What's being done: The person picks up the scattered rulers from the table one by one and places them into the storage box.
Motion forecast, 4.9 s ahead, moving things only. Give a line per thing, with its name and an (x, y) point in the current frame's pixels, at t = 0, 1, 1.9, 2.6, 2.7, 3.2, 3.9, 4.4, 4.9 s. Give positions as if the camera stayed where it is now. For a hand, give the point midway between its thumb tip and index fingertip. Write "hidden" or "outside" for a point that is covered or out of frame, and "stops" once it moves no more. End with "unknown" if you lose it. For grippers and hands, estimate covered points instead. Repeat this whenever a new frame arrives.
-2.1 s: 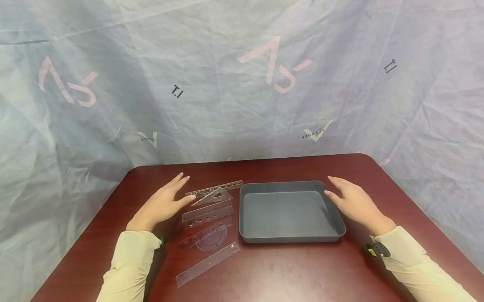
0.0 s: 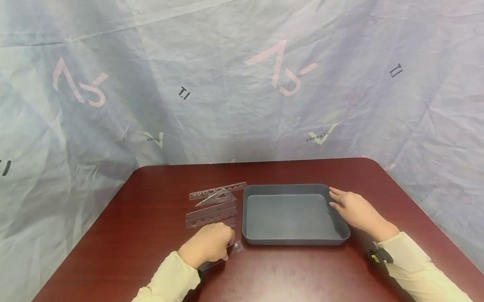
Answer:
clear straight ruler: (233, 250) (235, 250) (238, 248) (235, 237) (236, 229) (244, 204) (253, 203) (265, 212) (273, 219)
left hand: (226, 255) (227, 255) (229, 252) (230, 241) (232, 235) (245, 208) (247, 187) (253, 193) (257, 206)

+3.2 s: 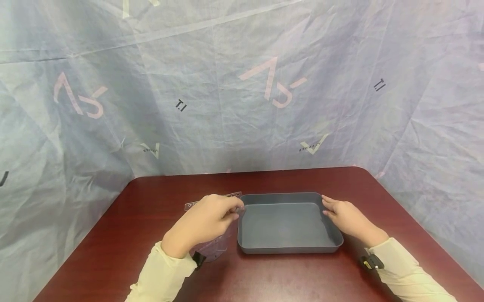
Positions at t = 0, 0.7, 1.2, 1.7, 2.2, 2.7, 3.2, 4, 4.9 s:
clear straight ruler: (239, 210) (248, 208) (260, 218) (268, 225) (276, 235) (279, 244) stops
left hand: (240, 214) (242, 193) (248, 199) (252, 213) (258, 229) (258, 245) (256, 244) (255, 243) (221, 221)

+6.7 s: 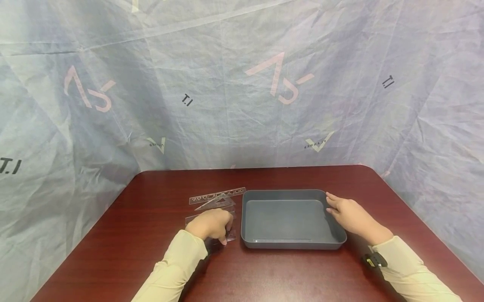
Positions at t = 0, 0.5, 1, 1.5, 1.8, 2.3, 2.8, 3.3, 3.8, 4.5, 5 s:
purple straight ruler: (230, 237) (230, 236) (229, 236) (222, 239) (221, 238) (217, 236) (224, 225) (226, 206) (224, 195) (235, 188) (258, 206)
left hand: (226, 240) (228, 238) (227, 239) (228, 234) (227, 232) (226, 229) (225, 220) (222, 206) (226, 192) (234, 186) (250, 205)

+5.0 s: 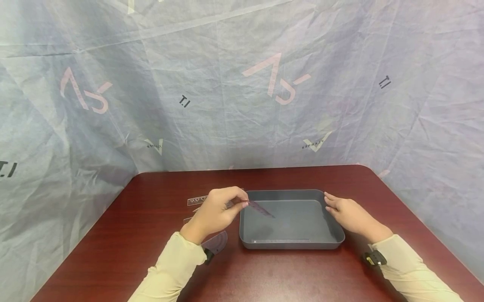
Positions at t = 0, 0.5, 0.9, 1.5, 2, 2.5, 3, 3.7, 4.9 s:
purple straight ruler: (256, 206) (259, 212) (263, 219) stops
left hand: (248, 206) (255, 212) (256, 220) (260, 228) (258, 239) (257, 241) (257, 238) (256, 237) (243, 217)

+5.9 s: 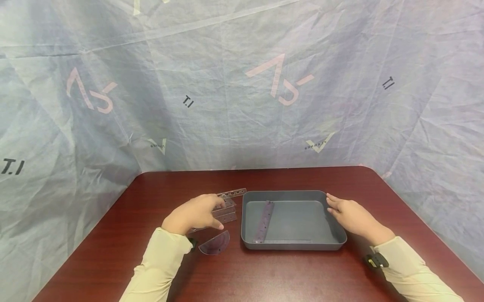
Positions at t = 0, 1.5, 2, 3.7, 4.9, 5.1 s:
translucent purple protractor: (215, 243) (225, 239) (226, 239) (226, 241) (216, 240) (216, 236)
left hand: (224, 219) (225, 242) (226, 242) (228, 242) (226, 232) (227, 227)

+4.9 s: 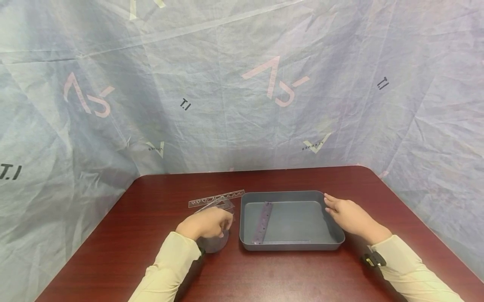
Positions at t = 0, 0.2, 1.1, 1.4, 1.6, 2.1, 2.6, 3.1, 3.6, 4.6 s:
translucent purple protractor: (215, 242) (215, 238) (229, 211) (241, 208) (248, 211) (253, 227) (254, 228) (257, 230) stops
left hand: (224, 234) (225, 229) (237, 203) (241, 205) (245, 208) (248, 221) (250, 228) (259, 229) (256, 236) (258, 240)

